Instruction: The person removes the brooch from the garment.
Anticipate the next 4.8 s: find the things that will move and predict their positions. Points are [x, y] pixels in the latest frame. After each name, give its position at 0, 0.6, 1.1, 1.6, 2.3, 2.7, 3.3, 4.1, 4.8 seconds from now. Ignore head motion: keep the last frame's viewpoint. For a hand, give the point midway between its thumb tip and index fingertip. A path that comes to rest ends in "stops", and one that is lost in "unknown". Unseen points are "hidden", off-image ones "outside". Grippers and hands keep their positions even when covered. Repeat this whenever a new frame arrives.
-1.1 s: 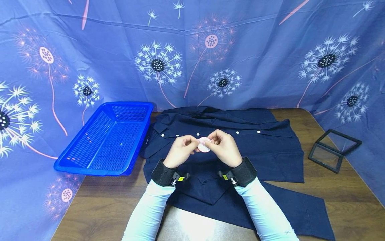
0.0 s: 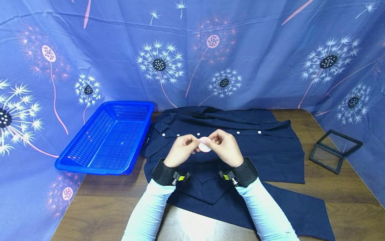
round red and white brooch: [205, 144] [204, 144] [204, 144] [199, 141] [197, 139] [197, 139] [197, 139] [200, 137] [208, 136]
left hand: [203, 144] [203, 144] [202, 144] [197, 140] [194, 138] [194, 139] [196, 139] [198, 138] [200, 144]
right hand: [210, 142] [210, 142] [210, 140] [213, 137] [208, 140] [205, 143] [206, 143] [209, 139] [217, 137]

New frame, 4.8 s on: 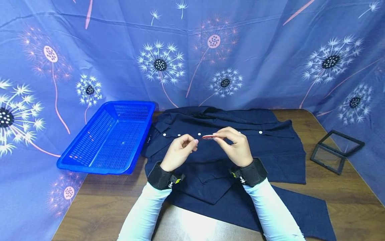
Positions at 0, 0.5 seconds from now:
round red and white brooch: [209, 137] [227, 133]
right hand: [218, 138] [238, 132]

